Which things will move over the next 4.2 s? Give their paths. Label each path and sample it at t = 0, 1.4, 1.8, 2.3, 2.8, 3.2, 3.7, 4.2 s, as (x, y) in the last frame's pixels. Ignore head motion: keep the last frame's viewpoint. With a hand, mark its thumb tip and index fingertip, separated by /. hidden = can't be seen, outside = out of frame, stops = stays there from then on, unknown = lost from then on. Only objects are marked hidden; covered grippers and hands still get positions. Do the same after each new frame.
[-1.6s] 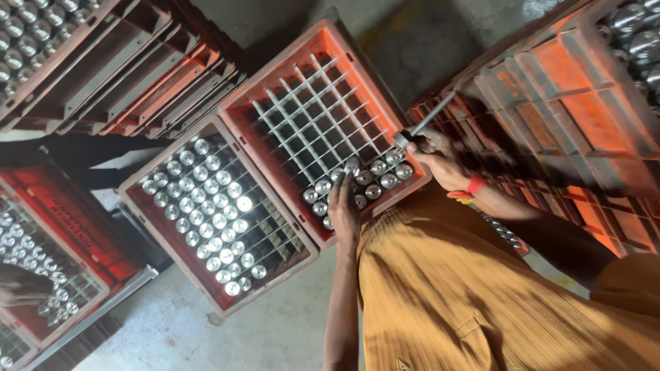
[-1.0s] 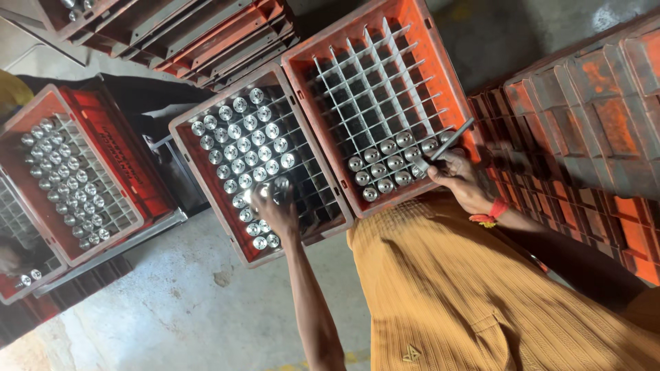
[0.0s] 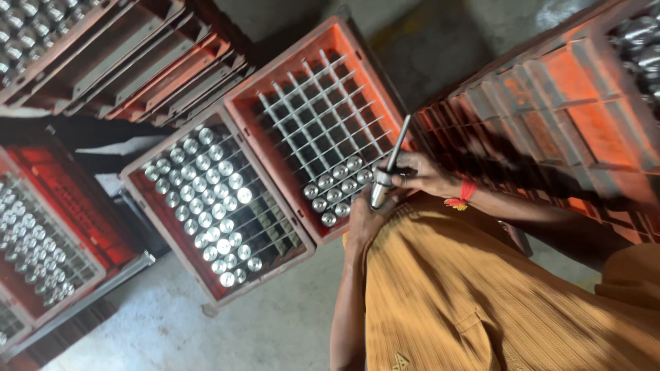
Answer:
metal gauge with rod handle: (393, 158) (381, 178) (370, 181) (438, 112) (448, 137) (406, 153) (365, 178) (365, 186)
shiny metal cylinder: (378, 195) (370, 153) stops
shiny metal cylinder: (244, 195) (281, 210) (354, 209) (373, 160) (386, 144) stops
shiny metal cylinder: (230, 203) (230, 203) (230, 203) (230, 203) (230, 203) (234, 204) (316, 219) (355, 215)
left hand: (392, 196)/(378, 182) (299, 199)/(297, 201) (373, 209)/(358, 195) (387, 175)/(371, 155) (278, 201)/(265, 198) (245, 199)/(224, 195) (334, 207)/(328, 202) (373, 212)/(357, 203)
right hand: (393, 181)/(384, 163) (374, 202)/(369, 186) (365, 208)/(359, 188) (419, 138)/(417, 126) (429, 158)/(426, 151) (396, 177)/(392, 163) (359, 207)/(354, 189) (366, 208)/(356, 189)

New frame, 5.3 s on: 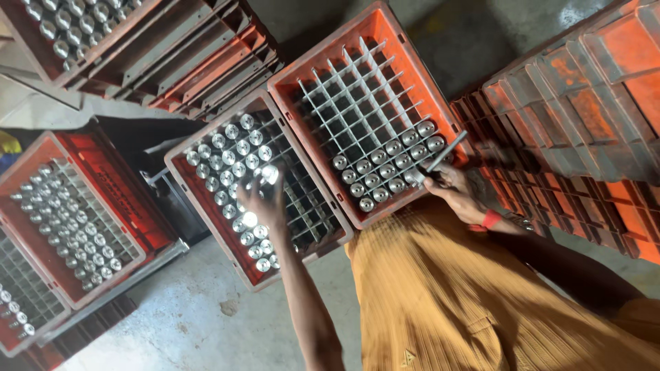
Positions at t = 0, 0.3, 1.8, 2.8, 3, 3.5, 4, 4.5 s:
metal gauge with rod handle: (435, 162) (417, 168) (443, 140) (388, 160) (393, 175) (456, 105) (458, 139) (431, 159)
shiny metal cylinder: (269, 174) (296, 192) (329, 149) stops
shiny metal cylinder: (260, 175) (260, 175) (260, 175) (371, 196) (381, 199) (319, 149) (320, 136) (320, 136)
shiny metal cylinder: (265, 153) (265, 153) (265, 153) (265, 153) (265, 153) (265, 153) (263, 155) (282, 195)
left hand: (284, 169)/(265, 173) (320, 184)/(311, 188) (294, 173)/(286, 166) (382, 196)/(370, 187) (395, 200)/(381, 189) (329, 158)/(314, 143) (268, 146)/(252, 145) (284, 182)/(280, 180)
right hand: (426, 182)/(421, 169) (410, 189)/(406, 176) (428, 160)/(427, 147) (385, 188)/(377, 169) (392, 196)/(383, 176) (434, 131)/(432, 121) (439, 159)/(438, 149) (416, 181)/(413, 170)

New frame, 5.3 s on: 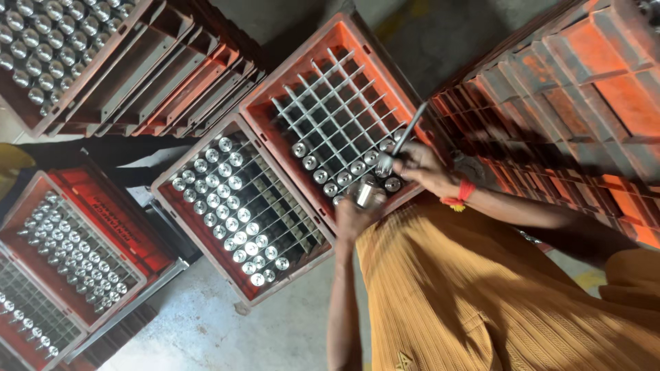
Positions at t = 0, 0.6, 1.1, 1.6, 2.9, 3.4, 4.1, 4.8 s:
metal gauge with rod handle: (399, 143) (434, 139) (415, 157) (379, 167) (439, 141) (431, 156) (374, 185) (443, 114)
shiny metal cylinder: (365, 193) (289, 136) stops
shiny metal cylinder: (235, 182) (235, 182) (227, 196) (358, 210) (279, 122) stops
shiny metal cylinder: (236, 159) (236, 159) (236, 159) (236, 159) (236, 159) (236, 164) (364, 218) (278, 125)
left hand: (376, 198)/(356, 186) (272, 153)/(268, 147) (242, 184)/(222, 187) (376, 203)/(363, 198) (267, 144)/(262, 136) (250, 155)/(231, 156) (385, 212)/(367, 206) (292, 132)/(262, 116)
right hand: (394, 166)/(388, 154) (420, 162)/(417, 151) (406, 181)/(403, 166) (378, 197)/(367, 178) (425, 166)/(422, 153) (420, 181)/(416, 165) (376, 213)/(364, 193) (422, 143)/(421, 127)

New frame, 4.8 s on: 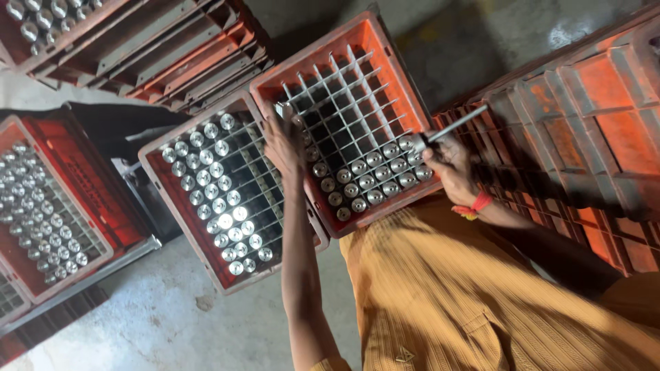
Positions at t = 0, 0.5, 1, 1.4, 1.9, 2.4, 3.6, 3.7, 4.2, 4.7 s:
metal gauge with rod handle: (447, 130) (447, 165) (434, 175) (378, 173) (387, 171) (434, 137) (375, 174) (373, 181) (397, 159) (438, 149)
shiny metal cylinder: (286, 112) (277, 93) stops
shiny metal cylinder: (221, 147) (222, 150) (222, 173) (345, 211) (376, 211) (334, 161) stops
shiny metal cylinder: (227, 122) (227, 122) (227, 122) (227, 122) (227, 122) (227, 122) (346, 214) (354, 217) (366, 206) (327, 146)
left hand: (296, 123)/(269, 101) (240, 135)/(223, 135) (230, 178)/(208, 171) (360, 205)/(348, 200) (398, 214)/(383, 197) (320, 175)/(323, 158) (363, 210)/(352, 205) (372, 217)/(357, 206) (379, 207)/(363, 194) (310, 162)/(310, 150)
right hand: (422, 155)/(423, 139) (428, 185)/(429, 172) (416, 197)/(415, 181) (373, 204)/(365, 184) (391, 200)/(379, 183) (416, 161)/(417, 147) (368, 204)/(362, 184) (369, 211)/(362, 191) (394, 184)/(386, 167) (420, 171)/(420, 159)

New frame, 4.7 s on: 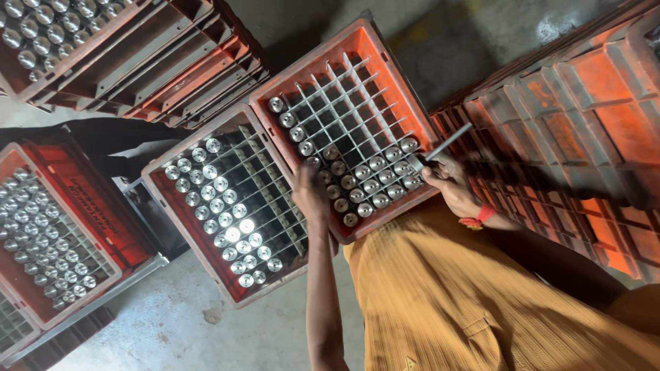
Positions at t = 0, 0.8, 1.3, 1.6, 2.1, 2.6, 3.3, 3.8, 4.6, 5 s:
metal gauge with rod handle: (438, 148) (424, 172) (392, 173) (372, 182) (403, 143) (429, 142) (403, 173) (382, 179) (457, 118) (440, 155)
shiny metal cylinder: (213, 145) (218, 145) (305, 201) (361, 215) (361, 190) (318, 138) stops
shiny metal cylinder: (259, 276) (259, 276) (259, 276) (259, 276) (259, 276) (259, 276) (251, 273) (358, 218) (310, 134) (311, 127)
left hand: (312, 169)/(312, 157) (229, 135)/(196, 130) (318, 191)/(313, 194) (375, 211)/(360, 206) (374, 190)/(352, 183) (315, 176)/(311, 159) (258, 272)/(239, 272) (370, 215)/(358, 209) (316, 147)/(300, 125) (308, 204)/(298, 191)
right hand: (422, 171)/(422, 160) (414, 194)/(412, 178) (387, 198)/(381, 183) (371, 210)/(363, 191) (397, 166)/(389, 152) (414, 164)/(413, 155) (393, 195)/(389, 184) (378, 210)/(369, 188) (434, 147)/(434, 131) (426, 176)/(424, 164)

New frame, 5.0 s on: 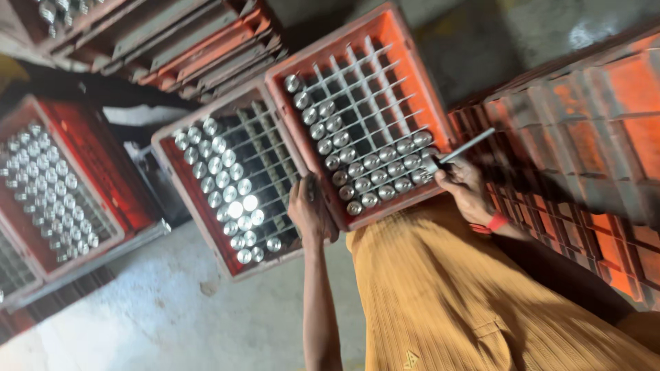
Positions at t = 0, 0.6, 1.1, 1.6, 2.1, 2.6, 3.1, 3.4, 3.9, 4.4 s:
metal gauge with rod handle: (455, 153) (428, 169) (418, 177) (440, 191) (456, 198) (450, 149) (478, 138) (454, 152) (421, 146) (404, 167)
shiny metal cylinder: (273, 244) (277, 241) (282, 236) (415, 220) (438, 224) (394, 165) (315, 95) stops
shiny metal cylinder: hidden hidden hidden hidden hidden hidden hidden (247, 227) (240, 226) (272, 222)
left hand: (314, 188)/(306, 174) (291, 236)/(271, 241) (310, 225)/(298, 229) (430, 223)/(408, 220) (453, 234)/(433, 229) (398, 196)/(397, 162) (316, 128)/(318, 98) (313, 195)/(307, 187) (269, 218)/(249, 213) (283, 206)/(276, 207)
right hand: (437, 173)/(437, 161) (415, 197)/(411, 178) (409, 204)/(403, 185) (430, 225)/(422, 201) (457, 233)/(438, 208) (427, 178)/(427, 147) (448, 162)/(452, 134) (432, 172)/(433, 153) (409, 179)/(404, 154) (398, 198)/(390, 175)

